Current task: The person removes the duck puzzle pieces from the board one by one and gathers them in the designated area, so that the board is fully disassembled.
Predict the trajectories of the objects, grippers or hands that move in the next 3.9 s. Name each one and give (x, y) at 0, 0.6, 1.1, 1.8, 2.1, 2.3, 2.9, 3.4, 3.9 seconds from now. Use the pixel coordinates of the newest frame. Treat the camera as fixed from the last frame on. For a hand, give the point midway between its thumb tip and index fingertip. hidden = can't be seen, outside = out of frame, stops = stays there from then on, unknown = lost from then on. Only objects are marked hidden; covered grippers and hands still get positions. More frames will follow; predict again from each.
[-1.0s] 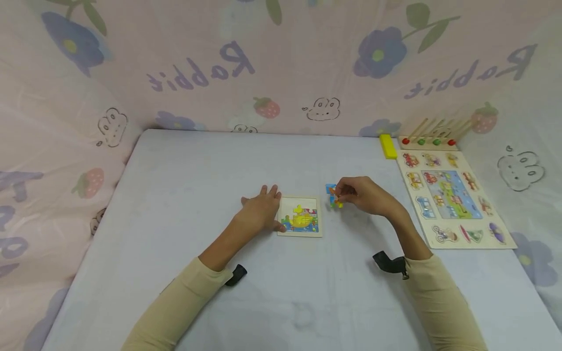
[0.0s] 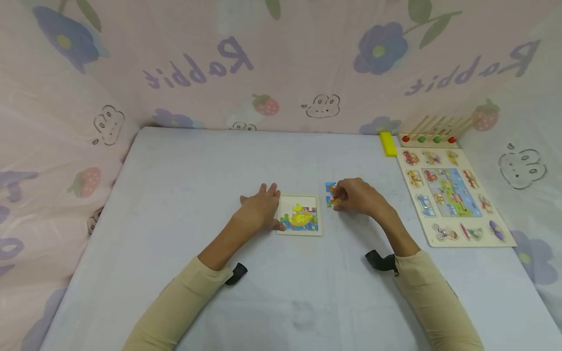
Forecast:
right hand: (339, 204) (339, 203) (339, 203) (334, 198) (313, 205) (302, 213) (302, 216) (303, 215) (303, 206)

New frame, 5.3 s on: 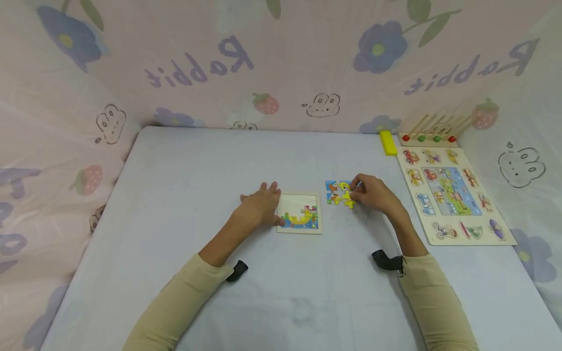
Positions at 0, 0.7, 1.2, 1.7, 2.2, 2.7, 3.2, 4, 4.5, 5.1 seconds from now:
pink, white and yellow puzzle piece: (311, 212) (311, 212) (311, 212) (311, 211) (311, 211) (311, 211) (310, 211) (309, 208) (362, 191) (366, 200)
right hand: (354, 193) (352, 201) (338, 199) (312, 215) (313, 215) (313, 211) (311, 210) (311, 204) (363, 189) (368, 202)

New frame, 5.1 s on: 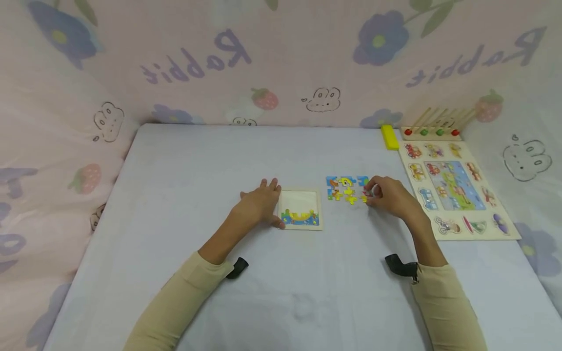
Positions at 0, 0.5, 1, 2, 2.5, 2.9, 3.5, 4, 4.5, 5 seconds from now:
blue and green corner puzzle piece: (287, 217) (287, 217) (287, 217) (287, 218) (288, 218) (289, 217) (292, 214) (338, 211) stops
right hand: (369, 198) (368, 195) (346, 201) (291, 215) (294, 213) (293, 215) (298, 209) (344, 205) (342, 212) (339, 214)

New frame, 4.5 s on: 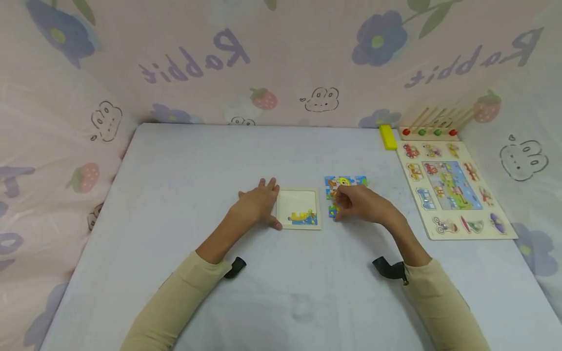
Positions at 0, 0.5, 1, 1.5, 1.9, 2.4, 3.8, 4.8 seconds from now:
yellow and blue edge puzzle piece: (299, 218) (299, 218) (299, 218) (299, 218) (299, 218) (299, 218) (341, 201) (349, 210)
right hand: (341, 212) (338, 213) (334, 210) (317, 208) (306, 219) (307, 218) (347, 202) (355, 215)

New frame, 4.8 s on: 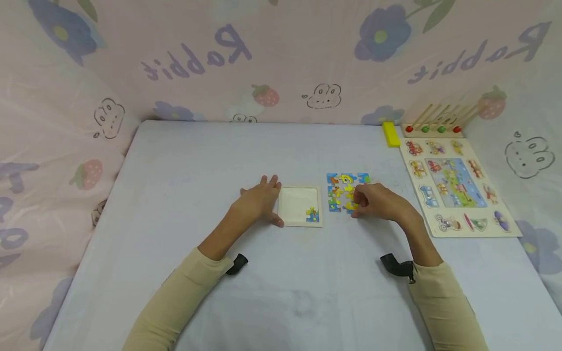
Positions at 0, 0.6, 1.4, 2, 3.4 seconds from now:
blue water corner puzzle piece: (313, 215) (313, 215) (313, 215) (312, 213) (372, 207)
right hand: (357, 212) (354, 208) (315, 219) (315, 217) (375, 202)

